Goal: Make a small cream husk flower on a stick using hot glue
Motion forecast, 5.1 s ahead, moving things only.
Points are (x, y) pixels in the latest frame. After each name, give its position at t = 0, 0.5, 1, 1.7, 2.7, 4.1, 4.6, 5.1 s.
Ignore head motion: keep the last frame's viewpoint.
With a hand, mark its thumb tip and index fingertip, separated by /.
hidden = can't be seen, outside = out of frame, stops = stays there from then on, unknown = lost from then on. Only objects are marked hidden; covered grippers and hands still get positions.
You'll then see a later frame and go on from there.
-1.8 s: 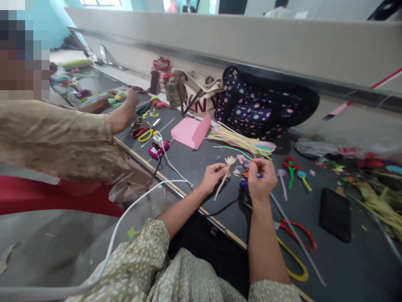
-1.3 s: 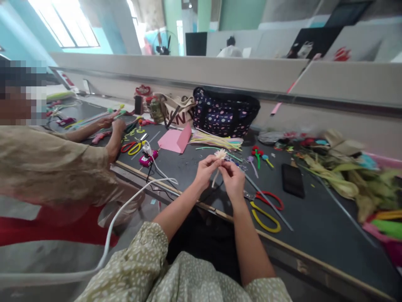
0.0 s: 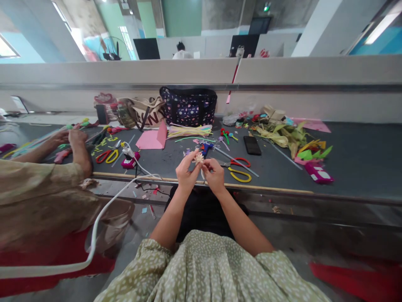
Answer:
cream husk flower on a stick: (199, 159) (194, 160) (190, 163) (181, 164) hidden (177, 168) stops
left hand: (202, 163)/(197, 151) (196, 164)/(189, 151) (191, 166)/(189, 156) (182, 168)/(180, 157) (181, 171)/(184, 163) (177, 171)/(176, 162) stops
right hand: (202, 164)/(200, 165) (204, 159)/(202, 156) (196, 157)/(194, 158) (187, 161)/(182, 160) (174, 157)/(176, 161) (183, 160)/(182, 161) (181, 163)/(177, 162) (186, 157)/(184, 159)

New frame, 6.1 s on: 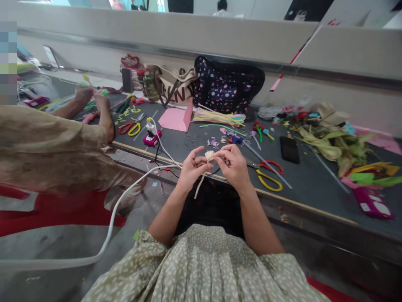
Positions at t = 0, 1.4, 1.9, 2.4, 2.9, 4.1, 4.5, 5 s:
left hand: (213, 165)/(205, 148) (210, 164)/(207, 156) (210, 165)/(207, 158) (210, 167)/(211, 161) (206, 164)/(204, 158) (206, 163)/(206, 161) (208, 166)/(208, 164) (210, 167)/(210, 167)
right hand: (217, 157)/(214, 157) (215, 163)/(213, 154) (219, 163)/(214, 156) (219, 161)/(216, 161) (210, 167)/(209, 155) (226, 155)/(225, 151) (208, 164)/(208, 163) (213, 164)/(212, 167)

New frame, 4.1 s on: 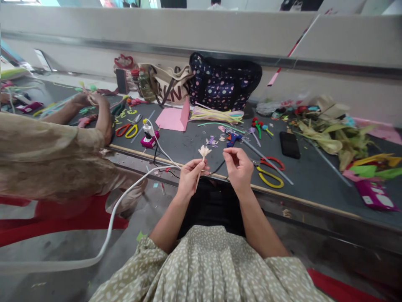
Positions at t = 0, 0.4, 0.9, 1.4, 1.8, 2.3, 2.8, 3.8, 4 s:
cream husk flower on a stick: (204, 154) (206, 158) (214, 161) (227, 149) (222, 141) (224, 147) (220, 158) (219, 136) (230, 132)
left hand: (205, 163)/(205, 162) (207, 167)/(207, 164) (209, 167)/(209, 167) (207, 172)/(207, 173) (208, 176)/(207, 176) (210, 167)/(213, 165) (221, 165)/(221, 166) (226, 137)/(223, 139) (236, 132)/(233, 137)
right hand: (226, 155)/(224, 151) (207, 165)/(207, 164) (212, 164)/(212, 167) (222, 153)/(222, 154) (217, 155)/(217, 158) (221, 162)/(220, 165) (216, 171)/(213, 169) (227, 153)/(224, 150) (237, 132)/(234, 126)

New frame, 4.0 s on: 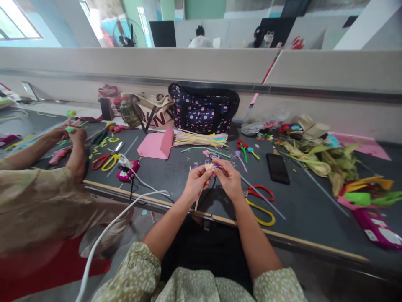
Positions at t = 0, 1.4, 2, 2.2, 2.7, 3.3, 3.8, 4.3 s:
cream husk flower on a stick: (209, 168) (213, 159) stops
left hand: (213, 170)/(213, 172) (211, 160)/(213, 166) (212, 160)/(215, 163) (211, 159)/(214, 163) (213, 160)/(215, 163) (214, 161)/(214, 165) stops
right hand: (216, 168)/(213, 161) (218, 160)/(213, 150) (216, 160)/(215, 151) (218, 158)/(214, 150) (219, 157)/(215, 153) (217, 158)/(213, 154) stops

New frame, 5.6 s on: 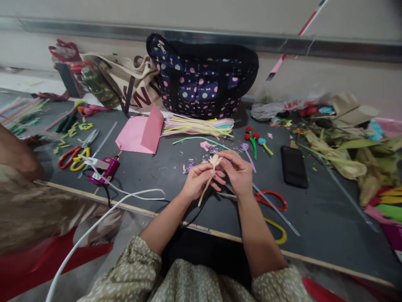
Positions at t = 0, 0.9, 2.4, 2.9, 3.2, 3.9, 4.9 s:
cream husk flower on a stick: (215, 162) (213, 157) (203, 152) (215, 163) (216, 161) (217, 175) (194, 169)
left hand: (218, 172)/(219, 171) (212, 169)/(214, 166) (208, 164)/(210, 159) (222, 173)/(218, 173) (220, 169)/(218, 170) (219, 179)/(221, 179) (197, 174)/(196, 175)
right hand: (222, 160)/(217, 156) (223, 159)/(220, 163) (217, 160)/(220, 160) (221, 159)/(217, 155) (223, 160)/(219, 157) (227, 173)/(219, 171) (275, 178)/(266, 178)

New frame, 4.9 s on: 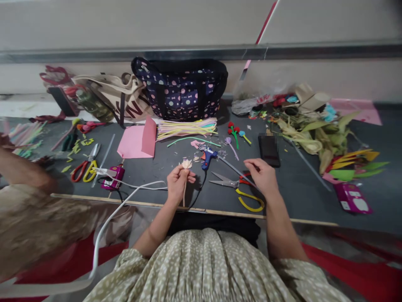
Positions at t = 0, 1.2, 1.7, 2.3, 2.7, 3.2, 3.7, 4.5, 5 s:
cream husk flower on a stick: (186, 165) (179, 168) (177, 169) (179, 160) (177, 160) (178, 159) (178, 158) (164, 174) (174, 175)
black smartphone: (269, 150) (269, 150) (267, 146) (239, 102) (220, 99) (217, 107) (217, 105) (214, 110) (214, 110)
left hand: (189, 169)/(189, 170) (182, 171)/(186, 172) (181, 171)/(184, 172) (179, 162)/(185, 165) (177, 161)/(183, 163) (178, 160)/(184, 163) (177, 160)/(184, 163) (163, 176)/(170, 177) (174, 179)/(181, 178)
right hand: (249, 163)/(244, 164) (269, 158)/(270, 161) (255, 148)/(282, 138) (226, 113)/(253, 97) (209, 107)/(231, 94) (207, 113)/(226, 102) (209, 111)/(229, 100) (232, 153)/(231, 154) (243, 195)/(239, 183)

